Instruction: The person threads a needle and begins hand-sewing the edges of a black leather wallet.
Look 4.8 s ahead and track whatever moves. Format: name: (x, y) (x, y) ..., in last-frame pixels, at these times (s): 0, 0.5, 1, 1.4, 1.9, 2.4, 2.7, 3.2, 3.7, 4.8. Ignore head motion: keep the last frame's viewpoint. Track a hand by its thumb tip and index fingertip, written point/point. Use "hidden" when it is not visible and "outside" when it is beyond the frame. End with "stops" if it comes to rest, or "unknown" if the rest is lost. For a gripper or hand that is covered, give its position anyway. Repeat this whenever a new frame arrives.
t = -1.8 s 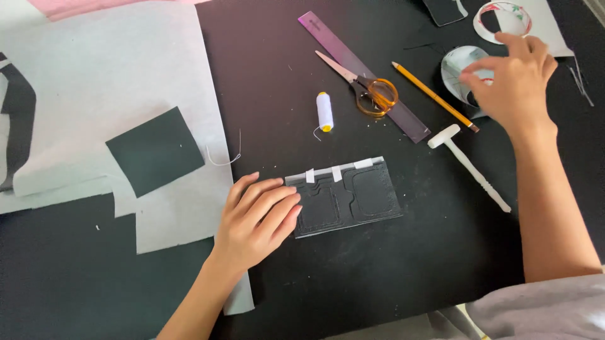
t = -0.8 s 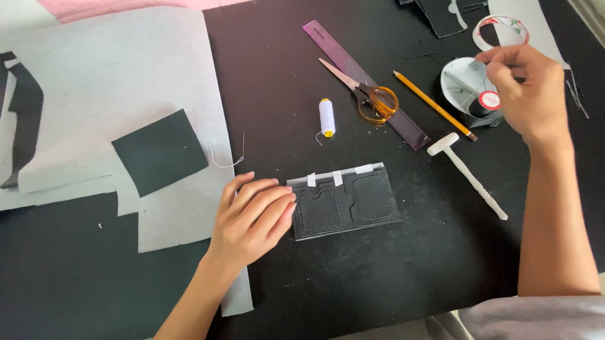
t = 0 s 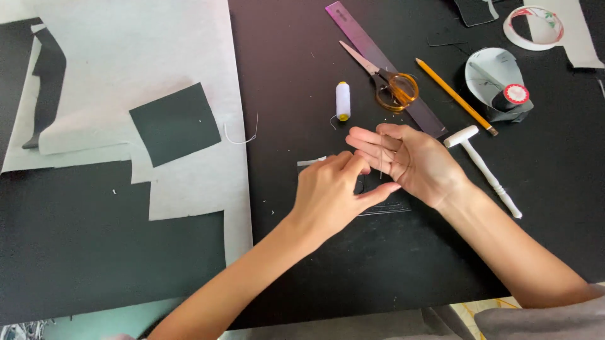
black leather wallet: (369, 189) (369, 189) (369, 189) (369, 189) (369, 189) (369, 189) (369, 189) (369, 189) (369, 189) (329, 164)
needle with black thread: (381, 162) (357, 148) (356, 158) (356, 159) (356, 159) (363, 146) (369, 145) (368, 144) (374, 127) hidden
left hand: (388, 183)/(364, 174) (340, 155)/(334, 164) (337, 156)/(331, 163) (344, 158)/(331, 163) (339, 156)/(328, 168) (348, 134)/(335, 146) (347, 126)/(337, 146) (349, 127)/(343, 145) (324, 190)/(301, 160) (306, 152)/(298, 130)
right hand: (386, 126)/(382, 134) (403, 126)/(411, 94) (368, 157)/(364, 154) (395, 134)/(381, 164) (361, 164)/(357, 157) (371, 153)/(367, 150) (382, 150)/(381, 153) (375, 155)/(373, 141) (385, 130)/(387, 130) (386, 160)/(377, 159)

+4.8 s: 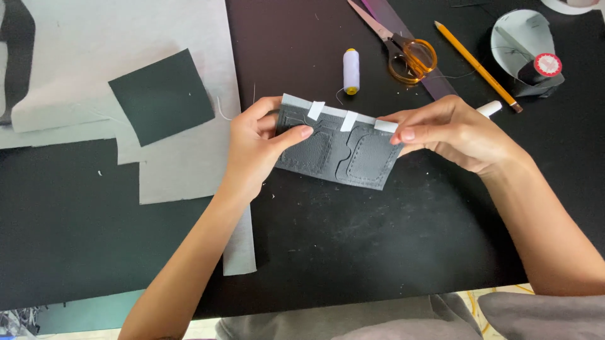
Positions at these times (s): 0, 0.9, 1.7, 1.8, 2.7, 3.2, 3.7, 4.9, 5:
black leather wallet: (337, 144) (338, 149) (352, 176) (352, 176) (344, 180) (348, 176) (342, 178) (340, 179) (337, 181)
left hand: (311, 130)/(301, 104) (314, 130)/(315, 108) (345, 155)/(342, 129) (345, 155)/(342, 130) (344, 150)/(340, 133) (310, 121)/(333, 121) (341, 151)/(338, 141) (334, 149)/(337, 143) (339, 151)/(336, 140)
right hand: (400, 139)/(390, 138) (410, 148)/(398, 148) (389, 144)/(381, 135) (388, 145)/(380, 135) (382, 150)/(376, 143) (384, 139)/(381, 132) (380, 143)/(375, 136) (388, 137)/(384, 125) (385, 139)/(381, 129)

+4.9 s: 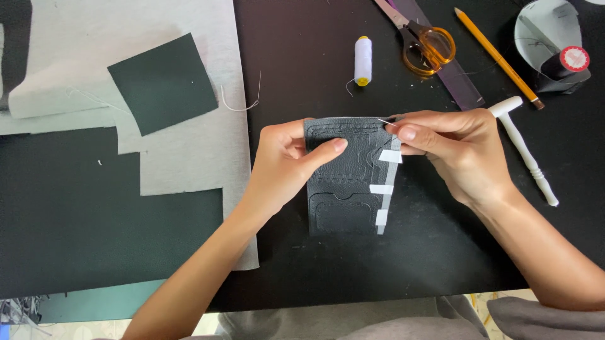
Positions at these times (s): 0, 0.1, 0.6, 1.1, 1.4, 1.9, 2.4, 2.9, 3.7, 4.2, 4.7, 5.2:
black leather wallet: (350, 178) (348, 180) (341, 190) (343, 183) (338, 153) (343, 177) (348, 199) (403, 195) (411, 207) (373, 215) (389, 214) (400, 211)
needle with black thread: (386, 122) (383, 125) (376, 132) (379, 124) (370, 145) (372, 152) (375, 159) (405, 184) (469, 235) (436, 183) (426, 190) (420, 203)
left hand: (344, 145)/(346, 138) (350, 147)/(346, 136) (344, 137)/(342, 136) (348, 138)/(341, 132) (318, 111)/(310, 107) (337, 132)/(331, 125) (362, 153)/(359, 148) (360, 194)/(384, 197) (369, 220)/(388, 204) (391, 192)/(381, 167) (393, 193)/(384, 180) (392, 199)/(386, 189)
right hand: (402, 133)/(397, 120) (399, 136)/(394, 124) (392, 142)/(384, 131) (391, 134)/(381, 124) (383, 151)/(369, 144) (410, 137)/(397, 134) (386, 163)/(379, 155) (472, 167)/(445, 163) (493, 283)/(478, 215) (455, 187)/(452, 181) (456, 191)/(443, 196) (446, 204)/(440, 206)

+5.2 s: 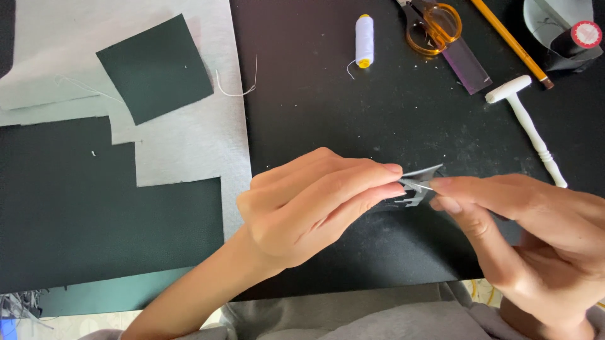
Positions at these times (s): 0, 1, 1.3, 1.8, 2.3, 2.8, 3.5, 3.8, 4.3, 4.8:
black leather wallet: (405, 194) (379, 188) (379, 190) (381, 188) (378, 189) (380, 190) (380, 190) (394, 185) (368, 203) (362, 206)
needle with black thread: (423, 186) hidden hidden hidden hidden hidden hidden hidden (426, 194) (382, 195)
left hand: (396, 182)/(390, 171) (380, 246)/(394, 242) (385, 247)/(398, 247) (379, 242)/(401, 241) (384, 251)/(404, 241) (389, 253)/(403, 247) (390, 250)/(401, 240) (385, 239)/(409, 215) (384, 174)/(377, 168) (373, 159)/(377, 163)
right hand: (451, 186)/(445, 189) (426, 239)/(438, 238) (426, 244)/(438, 237) (431, 243)/(438, 234) (433, 243)/(442, 237) (433, 248)/(444, 237) (441, 247)/(447, 238) (450, 236)/(453, 222) (432, 201)/(436, 201) (391, 204)/(397, 197)

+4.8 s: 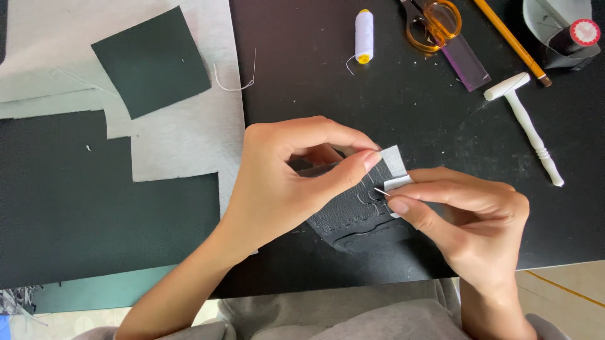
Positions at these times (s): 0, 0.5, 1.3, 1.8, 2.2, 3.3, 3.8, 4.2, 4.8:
black leather wallet: (361, 203) (362, 204) (370, 209) (373, 208) (377, 212) (365, 205) (376, 185) (377, 178) (383, 172)
needle with black thread: (382, 192) (405, 186) (409, 168) (422, 169) (425, 181) (388, 174) (416, 156) (419, 153) (422, 157)
left hand: (373, 155)/(377, 159) (370, 156)/(373, 159) (382, 184)/(380, 143) (386, 175)/(389, 169) (385, 177)/(387, 182) (374, 164)/(369, 131) (356, 160)/(363, 131) (350, 153)/(353, 120) (356, 161)/(360, 132)
right hand: (391, 201)/(397, 194) (410, 197)/(413, 193) (412, 179)/(418, 173) (423, 182)/(427, 183) (429, 195)/(420, 210) (394, 184)/(384, 188) (418, 172)/(412, 166) stops

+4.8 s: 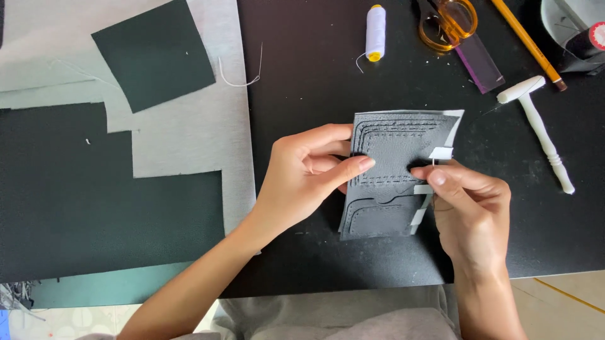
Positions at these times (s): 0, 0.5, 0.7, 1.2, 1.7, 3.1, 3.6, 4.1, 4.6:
black leather wallet: (394, 176) (372, 208) (370, 206) (377, 224) (378, 226) (377, 223) (377, 223) (382, 230) (383, 232)
needle with black thread: (434, 161) (410, 169) (407, 169) (404, 184) (406, 186) (403, 186) (402, 186) (408, 187) (413, 187)
left hand: (368, 165)/(372, 135) (371, 185)/(385, 165) (371, 174)/(380, 159) (384, 194)/(386, 175) (383, 195)/(385, 179) (381, 188)/(384, 180) (381, 187)/(384, 182) (383, 188)/(384, 183) (386, 196)/(382, 191)
right hand: (432, 175)/(425, 170) (418, 181)/(409, 176) (413, 181)/(407, 179) (413, 196)/(407, 221) (416, 196)/(414, 227) (412, 197)/(408, 224) (410, 197)/(409, 223) (420, 201)/(418, 229) (430, 202)/(424, 230)

